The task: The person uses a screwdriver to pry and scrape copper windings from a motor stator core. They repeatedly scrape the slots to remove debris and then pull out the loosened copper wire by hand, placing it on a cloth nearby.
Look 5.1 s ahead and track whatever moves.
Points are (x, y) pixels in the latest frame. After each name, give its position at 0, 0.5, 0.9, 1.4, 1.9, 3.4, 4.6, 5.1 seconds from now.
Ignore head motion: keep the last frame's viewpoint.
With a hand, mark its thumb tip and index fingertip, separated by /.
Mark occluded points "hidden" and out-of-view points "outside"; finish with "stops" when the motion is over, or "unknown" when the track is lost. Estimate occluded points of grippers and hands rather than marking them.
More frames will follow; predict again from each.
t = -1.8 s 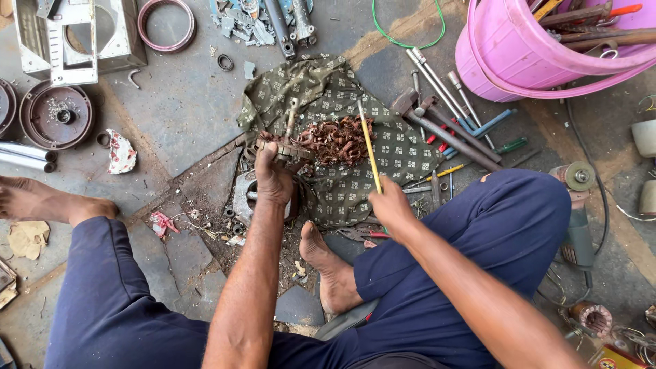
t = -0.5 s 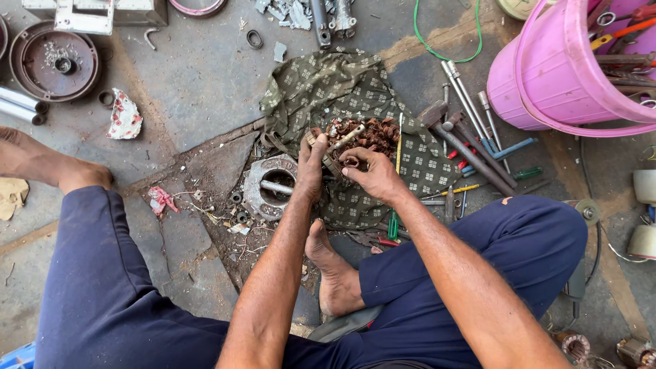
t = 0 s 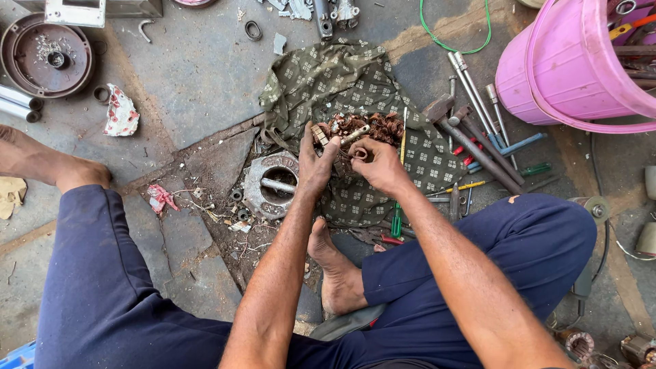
small copper wire coil: (360, 154) (367, 161) (380, 146) (386, 154) hidden hidden hidden hidden
left hand: (337, 140)/(307, 123) (328, 137)/(300, 125) (328, 139)/(308, 124) (314, 137)/(310, 124) (307, 138)/(317, 134) (321, 143)/(304, 126) (322, 141)/(306, 124) (320, 143)/(310, 126)
right hand: (355, 161)/(353, 153) (358, 159)/(357, 156) (367, 145)/(370, 141) (370, 154)/(372, 148) (342, 164)/(342, 150) (333, 162)/(341, 163) (359, 152)/(360, 157) (335, 161)/(334, 164)

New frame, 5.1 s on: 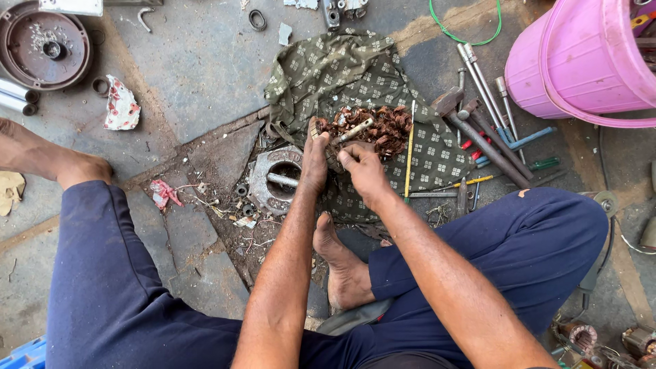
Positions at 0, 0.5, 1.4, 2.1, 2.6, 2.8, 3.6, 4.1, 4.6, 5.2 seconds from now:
left hand: (324, 136)/(313, 118) (330, 135)/(313, 118) (325, 133)/(310, 117) (330, 131)/(311, 118) (325, 131)/(312, 121) (320, 129)/(314, 128) (311, 128)/(324, 124) (317, 127)/(329, 126) (305, 128)/(309, 125) (310, 129)/(319, 123)
right hand: (340, 154)/(338, 157) (360, 140)/(355, 148) (340, 154)/(340, 144) (348, 145)/(351, 146) (385, 110)/(385, 114) (399, 117)/(399, 116) (351, 164)/(348, 161) (370, 144)/(370, 148) (398, 130)/(397, 120) (351, 146)/(351, 147)

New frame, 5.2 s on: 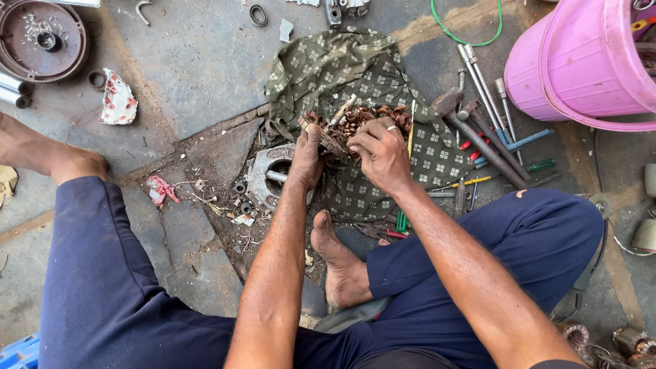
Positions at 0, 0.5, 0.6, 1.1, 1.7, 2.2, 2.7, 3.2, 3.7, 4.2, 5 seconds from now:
round slotted stator core with shaft: (326, 136) (322, 136) (322, 137) (326, 137) (321, 139) (321, 138) (318, 134) (318, 131) (324, 128) (328, 123) (331, 120)
left hand: (310, 129)/(318, 123) (293, 126)/(321, 120) (296, 128)/(320, 119) (324, 134)/(331, 133) (302, 126)/(323, 121) (295, 123)/(323, 116) (305, 126)/(317, 124) (316, 126)/(306, 116) (324, 123)/(307, 123) (341, 119)/(306, 109) (353, 119)/(307, 108)
right hand: (352, 146)/(351, 146) (362, 142)/(366, 127) (349, 148)/(354, 132) (361, 119)/(365, 117) (344, 155)/(340, 148) (343, 150)/(346, 144) (330, 147)/(338, 150) (338, 147)/(339, 154) (344, 146)/(342, 152) (347, 144)/(344, 151) (353, 148)/(349, 153)

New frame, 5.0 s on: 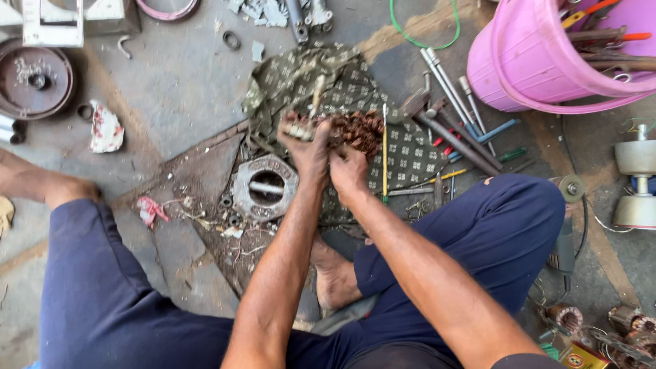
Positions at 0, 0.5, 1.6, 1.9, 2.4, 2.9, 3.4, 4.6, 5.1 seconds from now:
round slotted stator core with shaft: (310, 126) (282, 116) (322, 141) (324, 141) (317, 135) (321, 141) (321, 144) (312, 153) (316, 149)
left hand: (329, 123)/(287, 117) (284, 115)/(269, 99) (309, 136)/(328, 131) (307, 132)/(329, 129) (294, 128)/(320, 121) (292, 127)/(325, 121) (294, 131)/(318, 133) (281, 137)/(311, 138) (292, 133)/(316, 131)
right hand: (334, 151)/(331, 157) (348, 149)/(352, 150) (353, 152)/(357, 140) (351, 151)/(356, 145) (352, 143)/(353, 145) (346, 151)/(346, 142) (357, 133)/(358, 133) (344, 146)/(346, 138) (360, 132)/(359, 131)

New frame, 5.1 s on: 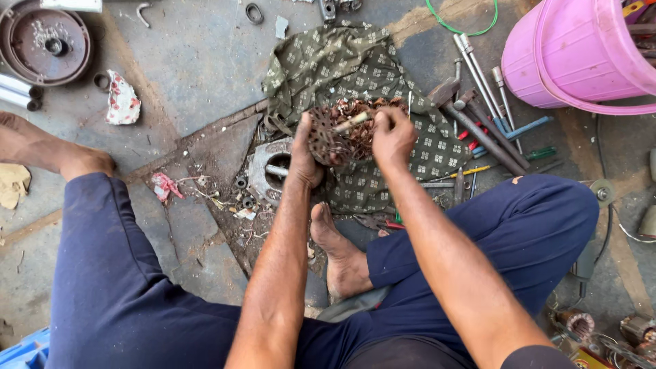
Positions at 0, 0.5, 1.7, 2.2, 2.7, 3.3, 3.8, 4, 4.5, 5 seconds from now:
round slotted stator core with shaft: (330, 135) (333, 142) (333, 144) (334, 153) (338, 147) (343, 149) (345, 145) (341, 143) (339, 136) (332, 134)
left hand: (306, 117)/(330, 116) (303, 119)/(334, 120) (305, 122)/(332, 127) (311, 127)/(337, 131) (318, 122)/(345, 129) (323, 120)/(350, 128) (324, 123)/(350, 127) (322, 120)/(343, 120) (324, 134)/(338, 129) (312, 133)/(325, 126)
right hand: (376, 119)/(375, 118) (354, 133)/(351, 120) (370, 109)/(367, 105) (347, 131)/(347, 123) (354, 131)/(359, 135) (361, 125)/(369, 126) (374, 121)/(373, 120) (371, 148)/(373, 154) (353, 166)/(360, 171) (377, 151)/(379, 146)

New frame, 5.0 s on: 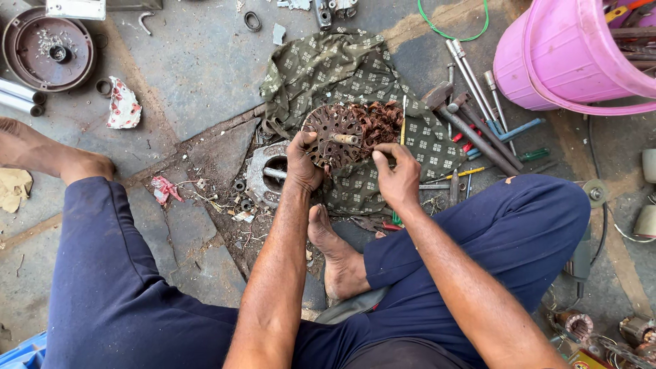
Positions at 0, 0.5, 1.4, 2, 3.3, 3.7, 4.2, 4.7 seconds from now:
round slotted stator core with shaft: (331, 136) (340, 127) (336, 123) (325, 117) (328, 111) (329, 116) (343, 127) (338, 129)
left hand: (311, 135)/(324, 129) (319, 127)/(332, 123) (314, 125)/(326, 116) (304, 121)/(315, 113) (294, 106)/(315, 104) (295, 106)/(315, 103) (316, 111)/(334, 110) (311, 114)/(325, 119)
right hand: (375, 152)/(377, 148) (374, 136)/(378, 139) (372, 144)/(379, 126) (378, 137)/(382, 140) (379, 141)/(387, 148) (386, 132)/(392, 117) (355, 117)/(359, 111) (394, 105)/(398, 108)

